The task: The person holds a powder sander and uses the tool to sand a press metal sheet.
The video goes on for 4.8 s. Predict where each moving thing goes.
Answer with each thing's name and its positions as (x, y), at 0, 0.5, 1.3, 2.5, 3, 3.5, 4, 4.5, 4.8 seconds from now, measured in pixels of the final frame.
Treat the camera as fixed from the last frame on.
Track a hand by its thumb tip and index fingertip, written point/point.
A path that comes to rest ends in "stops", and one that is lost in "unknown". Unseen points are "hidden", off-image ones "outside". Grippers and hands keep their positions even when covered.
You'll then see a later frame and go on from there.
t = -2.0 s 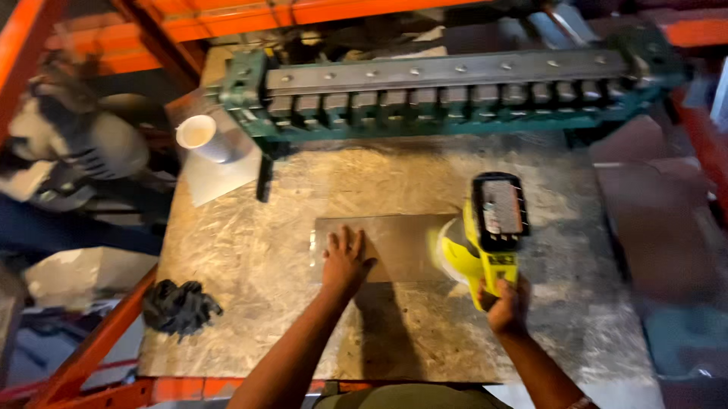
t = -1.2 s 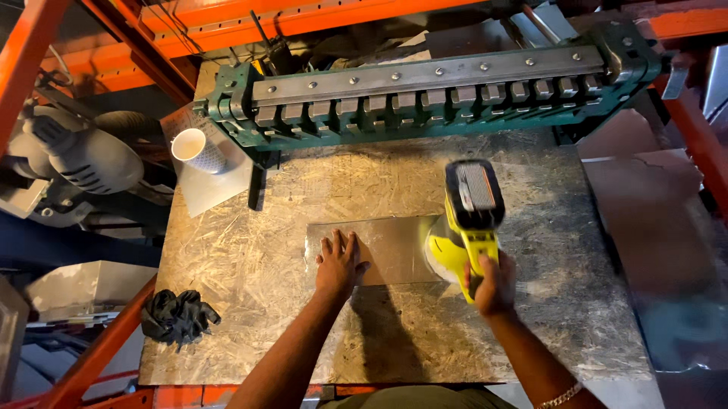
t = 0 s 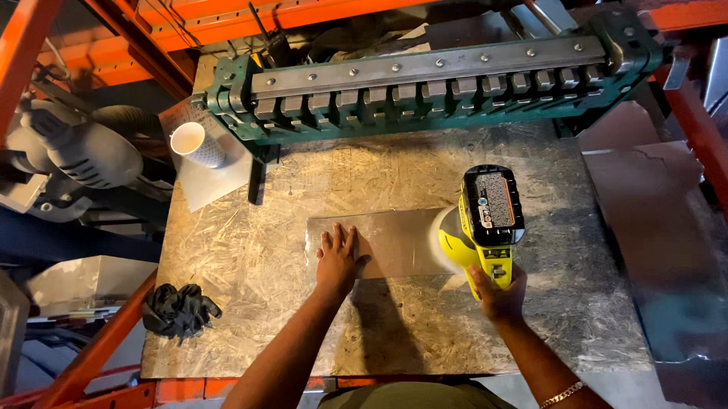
yellow and black cordless power sander: (482, 229) (441, 218) (483, 218) (447, 215) (450, 250) (430, 222) (463, 240) (443, 222) (406, 232)
left hand: (369, 259)/(351, 227) (368, 258)/(351, 226) (369, 259)/(352, 226) (347, 264)/(353, 227) (353, 272)/(352, 228) (350, 265)/(351, 228) (351, 268)/(351, 228) (339, 256)/(342, 225) (331, 255)/(328, 214)
right hand: (468, 268)/(480, 281) (430, 250)/(449, 253) (470, 250)/(491, 252) (437, 250)/(444, 259) (452, 295)/(455, 295) (428, 263)/(435, 269) (461, 283)/(465, 289) (428, 259)/(438, 266) (392, 278)/(421, 266)

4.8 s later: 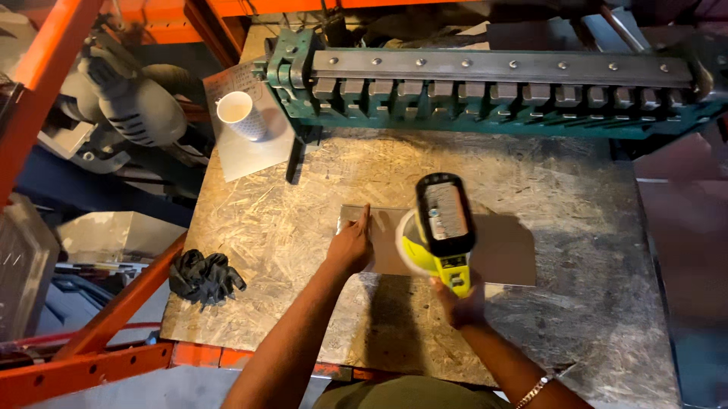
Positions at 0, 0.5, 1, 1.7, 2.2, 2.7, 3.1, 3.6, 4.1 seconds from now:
yellow and black cordless power sander: (441, 233) (416, 223) (456, 236) (477, 224) (412, 229) (457, 234) (524, 234) (522, 223) (472, 240)
left hand: (363, 245)/(366, 203) (362, 251)/(370, 200) (366, 254)/(372, 204) (360, 255)/(363, 208) (355, 250)/(357, 205) (358, 253)/(363, 207) (367, 260)/(367, 215) (364, 257)/(367, 217) (360, 255)/(365, 215)
right hand: (422, 277)/(451, 270) (401, 260)/(430, 251) (445, 282)/(463, 279) (452, 264)/(471, 269) (396, 273)/(414, 268) (447, 277)/(475, 271) (505, 272)/(505, 288) (489, 256)/(496, 272) (448, 287)/(462, 290)

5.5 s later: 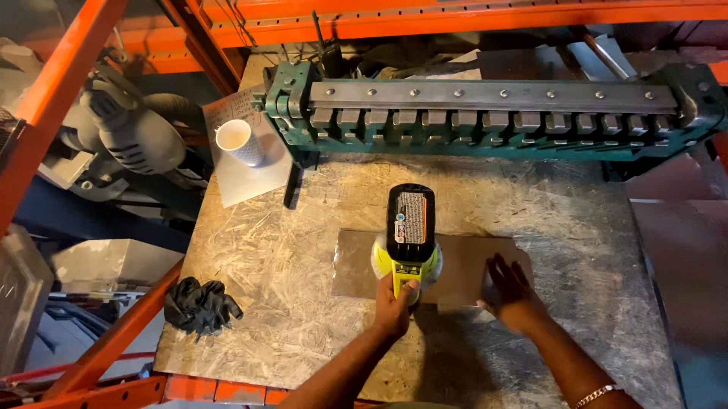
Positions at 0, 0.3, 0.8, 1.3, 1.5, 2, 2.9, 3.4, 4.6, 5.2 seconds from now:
yellow and black cordless power sander: (408, 242) (434, 257) (411, 245) (380, 244) (405, 249) (374, 240) (424, 244) (367, 236) (380, 242) (376, 260)
left hand: (415, 281)/(414, 286) (434, 295)/(433, 308) (407, 285)/(412, 293) (391, 281)/(394, 289) (409, 290)/(412, 294) (373, 277)/(378, 287) (424, 280)/(425, 285) (363, 274)/(369, 283) (373, 277)/(380, 284) (379, 299)/(382, 308)

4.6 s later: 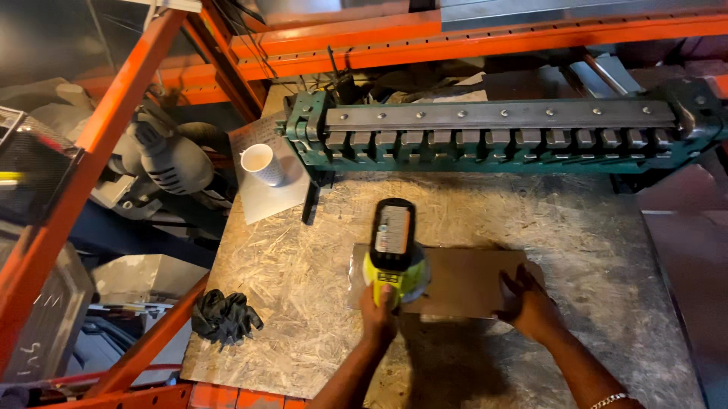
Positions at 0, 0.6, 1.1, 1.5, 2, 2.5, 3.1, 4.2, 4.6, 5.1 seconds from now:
yellow and black cordless power sander: (392, 253) (388, 270) (441, 254) (374, 251) (386, 271) (435, 252) (367, 267) (401, 253) (368, 265) (379, 279)
left hand: (386, 286)/(393, 294) (392, 307)/(395, 317) (440, 288)/(440, 300) (373, 282)/(378, 296) (390, 310)/(392, 317) (437, 285)/(440, 294) (364, 301)/(371, 316) (399, 288)/(403, 290) (363, 297)/(369, 313) (383, 319)/(384, 328)

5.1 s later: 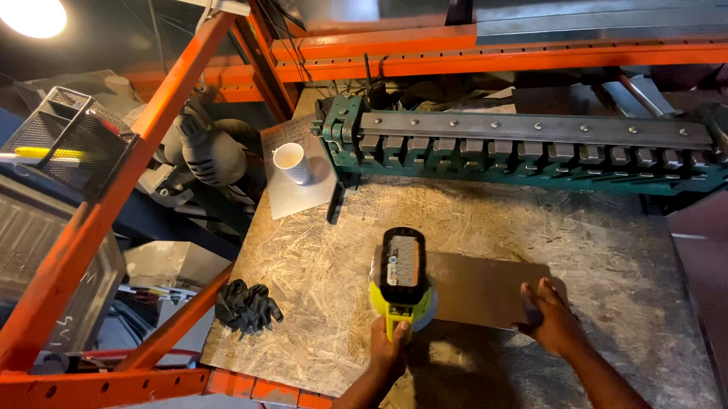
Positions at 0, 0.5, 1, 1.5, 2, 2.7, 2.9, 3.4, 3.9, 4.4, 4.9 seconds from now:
yellow and black cordless power sander: (403, 282) (472, 280) (440, 258) (400, 255) (400, 292) (442, 251) (406, 247) (396, 281) (462, 282) (428, 252) (389, 259)
left hand: (405, 321)/(404, 331) (472, 318)/(471, 324) (437, 292)/(439, 300) (398, 285)/(401, 298) (404, 333)/(406, 346) (443, 284)/(445, 286) (406, 280)/(409, 291) (398, 320)/(400, 330) (468, 322)/(463, 334) (425, 286)/(428, 291) (382, 291)/(387, 306)

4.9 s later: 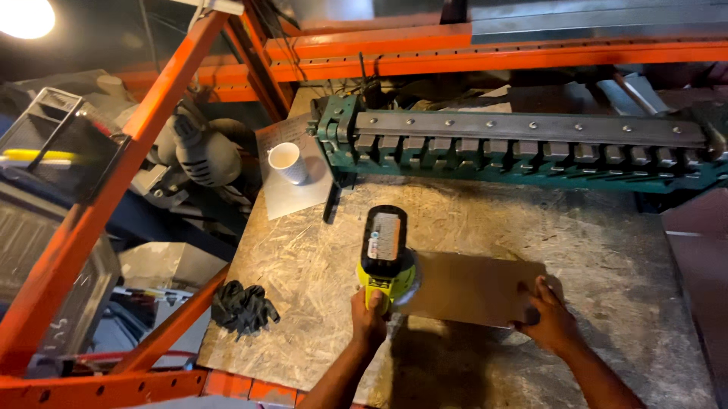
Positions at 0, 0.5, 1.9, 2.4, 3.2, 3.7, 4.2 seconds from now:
yellow and black cordless power sander: (384, 258) (420, 276) (470, 269) (520, 279) (456, 280) (506, 266) (464, 274)
left hand: (377, 290)/(382, 305) (420, 316)/(429, 319) (389, 291)/(391, 273) (387, 293)/(392, 270) (388, 293)/(389, 262) stops
right hand: (509, 325)/(521, 283) (508, 325)/(520, 283) (476, 296)/(474, 306) (487, 312)/(495, 319) (460, 320)/(470, 315) (496, 311)/(509, 311) (464, 318)/(475, 311)

